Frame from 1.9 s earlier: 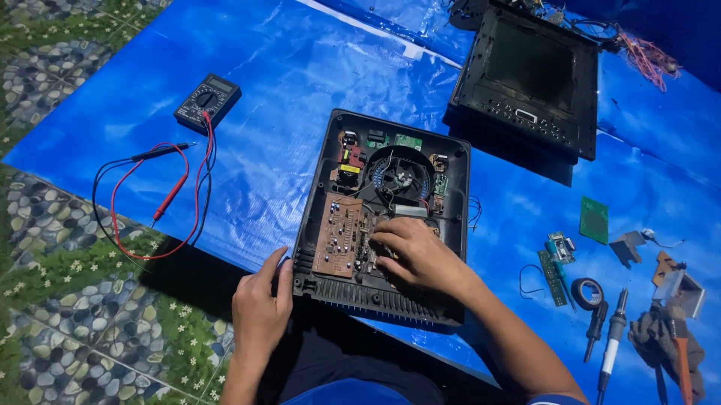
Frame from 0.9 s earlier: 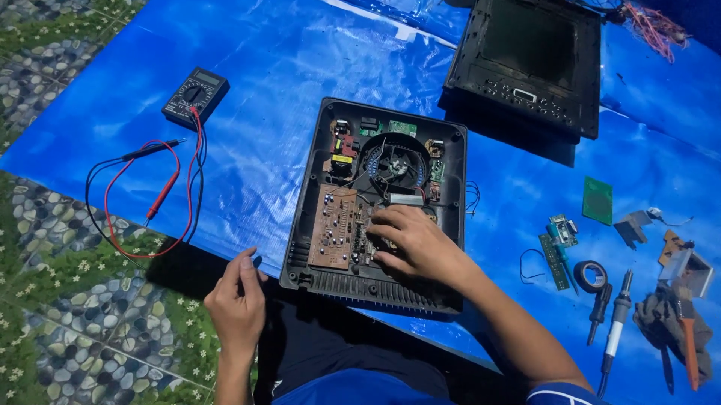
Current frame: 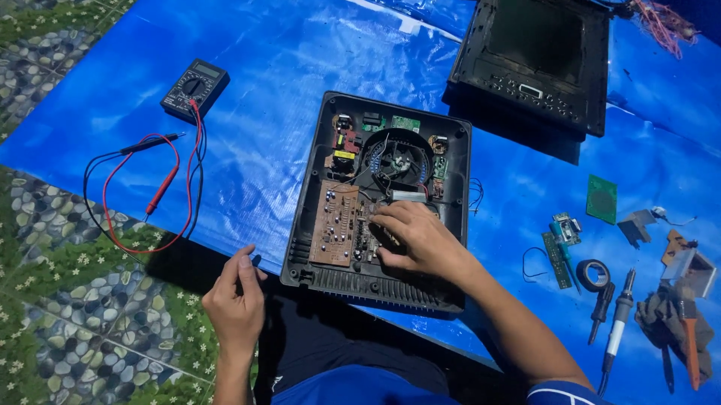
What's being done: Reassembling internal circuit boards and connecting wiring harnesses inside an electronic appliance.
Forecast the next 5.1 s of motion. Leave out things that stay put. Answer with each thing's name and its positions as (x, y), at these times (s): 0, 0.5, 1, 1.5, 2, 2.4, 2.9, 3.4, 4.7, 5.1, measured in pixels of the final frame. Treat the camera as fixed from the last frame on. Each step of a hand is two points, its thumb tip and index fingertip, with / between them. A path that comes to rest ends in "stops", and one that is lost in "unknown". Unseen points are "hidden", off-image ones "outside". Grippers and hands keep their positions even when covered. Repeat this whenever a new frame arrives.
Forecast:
left hand: (247, 260)/(250, 245) (261, 261)/(260, 244) (271, 263)/(268, 246) (270, 264)/(268, 247) (283, 267)/(281, 247) stops
right hand: (384, 251)/(375, 216) (363, 259)/(355, 235) (361, 260)/(352, 242) (368, 254)/(359, 233) (374, 250)/(366, 223) (373, 251)/(367, 228) (373, 252)/(369, 230) (392, 235)/(388, 199) (402, 239)/(397, 214) (403, 239)/(400, 213)

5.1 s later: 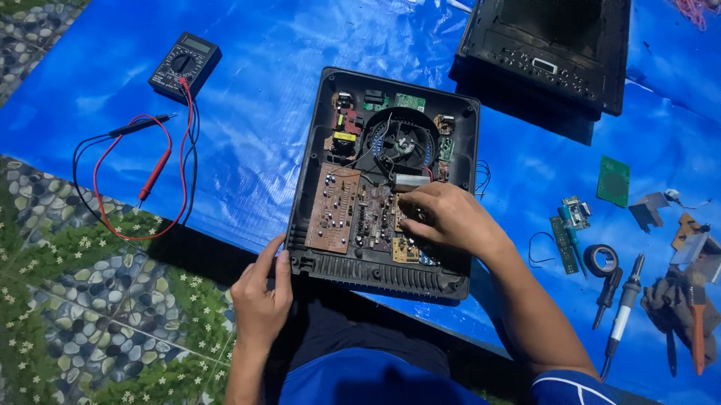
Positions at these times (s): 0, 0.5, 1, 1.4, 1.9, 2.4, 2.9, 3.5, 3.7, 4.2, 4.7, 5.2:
right hand: (407, 223)/(404, 196) (404, 229)/(405, 194) (408, 230)/(406, 196) (406, 230)/(405, 195) (390, 240)/(387, 205) (369, 244)/(364, 209) (339, 252)/(335, 202) (340, 253)/(332, 205) (340, 254)/(333, 205) (369, 250)/(365, 194) (379, 253)/(373, 203) (377, 250)/(370, 220)

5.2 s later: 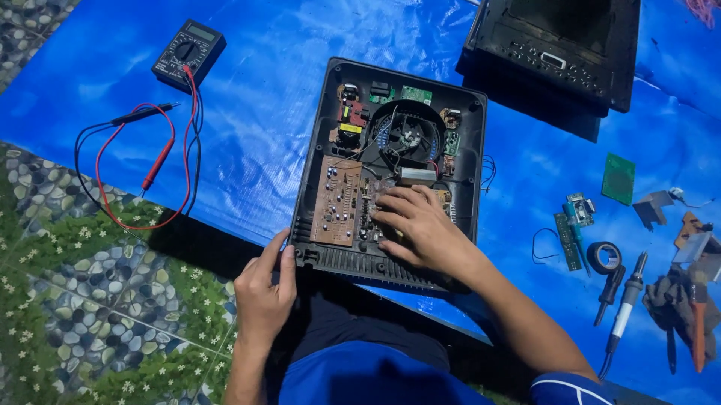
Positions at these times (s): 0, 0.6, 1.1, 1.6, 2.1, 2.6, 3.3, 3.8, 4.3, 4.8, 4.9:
thin black wire: (489, 171) (489, 171) (489, 171) (490, 171) (491, 170) (492, 174) (551, 150) (535, 155) (416, 238) (405, 244) (407, 246)
thin curled black wire: (490, 169) (490, 169) (490, 169) (490, 168) (490, 168) (488, 171) (539, 151) (537, 156) stops
left hand: (287, 252)/(284, 231) (287, 251)/(284, 231) (282, 255)/(280, 235) (233, 254)/(233, 241) (258, 258)/(260, 249) (323, 252)/(326, 244) (372, 247)/(379, 231) (383, 239)/(382, 210) (420, 256)/(420, 241) (403, 256)/(411, 260) (393, 259)/(399, 259)
right hand: (381, 245)/(375, 214) (382, 246)/(375, 215) (386, 246)/(377, 214) (468, 201)/(468, 172) (496, 182)/(497, 170) (503, 178)/(500, 171) (568, 144)/(564, 140) (550, 162)/(547, 152) (431, 245)/(424, 238) (424, 250)/(417, 240) (430, 252)/(427, 244)

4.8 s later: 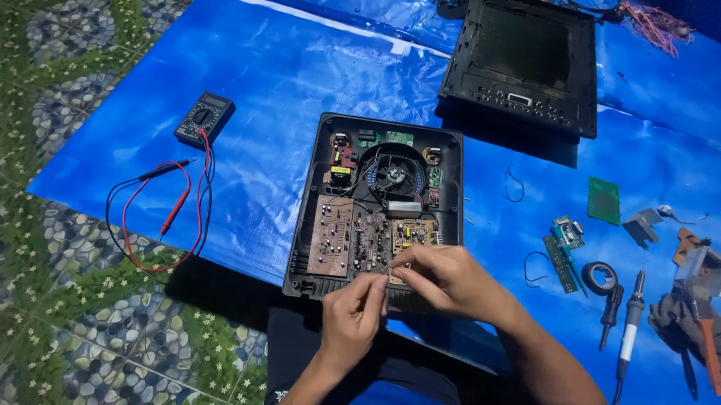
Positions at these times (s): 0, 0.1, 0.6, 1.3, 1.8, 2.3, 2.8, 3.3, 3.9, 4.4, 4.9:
thin black wire: (388, 273) (390, 275) (395, 273) (396, 279) (370, 296) (374, 291) (361, 282) (360, 220) (312, 133) (305, 119) (330, 137)
left hand: (383, 284)/(391, 287) (375, 287)/(381, 287) (351, 295)/(351, 294) (344, 297)/(342, 292) (341, 310)/(341, 299) (357, 313)/(358, 303) (348, 288)/(348, 273) (340, 243)/(347, 250) (284, 133)/(286, 169) (282, 109)/(293, 141) (311, 131)/(304, 149)
right hand: (402, 276)/(395, 267) (408, 278)/(405, 271) (437, 267)/(435, 262) (448, 272)/(446, 266) (451, 279)/(449, 270) (391, 300)/(377, 275) (367, 279)/(367, 275) (352, 197)/(341, 186) (341, 130)/(332, 123) (338, 127)/(329, 119) (345, 130)/(337, 124)

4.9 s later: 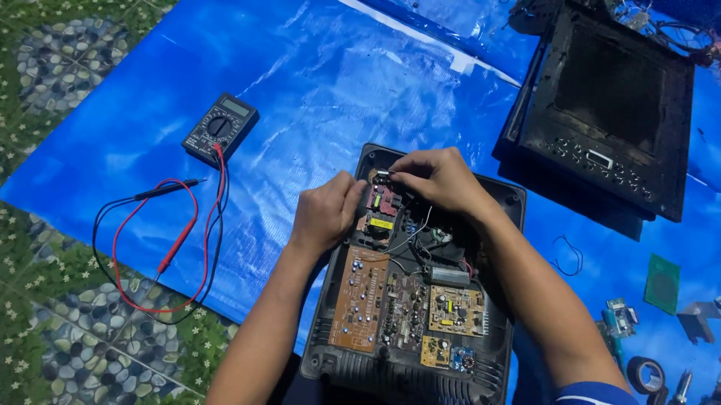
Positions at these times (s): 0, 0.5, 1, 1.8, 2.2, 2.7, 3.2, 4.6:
right hand: (399, 177)/(391, 169) (399, 177)/(392, 168) (402, 179)/(394, 172) (401, 184)/(398, 179) stops

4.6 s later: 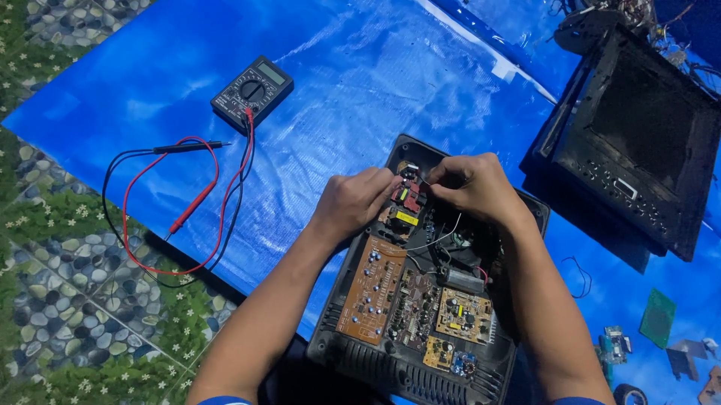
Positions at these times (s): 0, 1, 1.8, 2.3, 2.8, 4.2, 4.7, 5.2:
thin black wire: (416, 181) (414, 184) (413, 182) (409, 186) (411, 180) (404, 201) (401, 203) (398, 201)
left hand: (397, 181)/(383, 191) (398, 182)/(386, 190) (402, 189)/(384, 201) (405, 189)/(388, 202) (398, 185)/(399, 177) (393, 209)/(400, 210) (387, 215)/(394, 208) (387, 216)/(394, 206)
right hand: (434, 187)/(433, 182) (432, 189)/(433, 185) (428, 192)/(420, 165) (415, 189)/(406, 183) (427, 180)/(418, 174) (418, 200)/(415, 201) (417, 201)/(413, 203) (415, 200)/(409, 202)

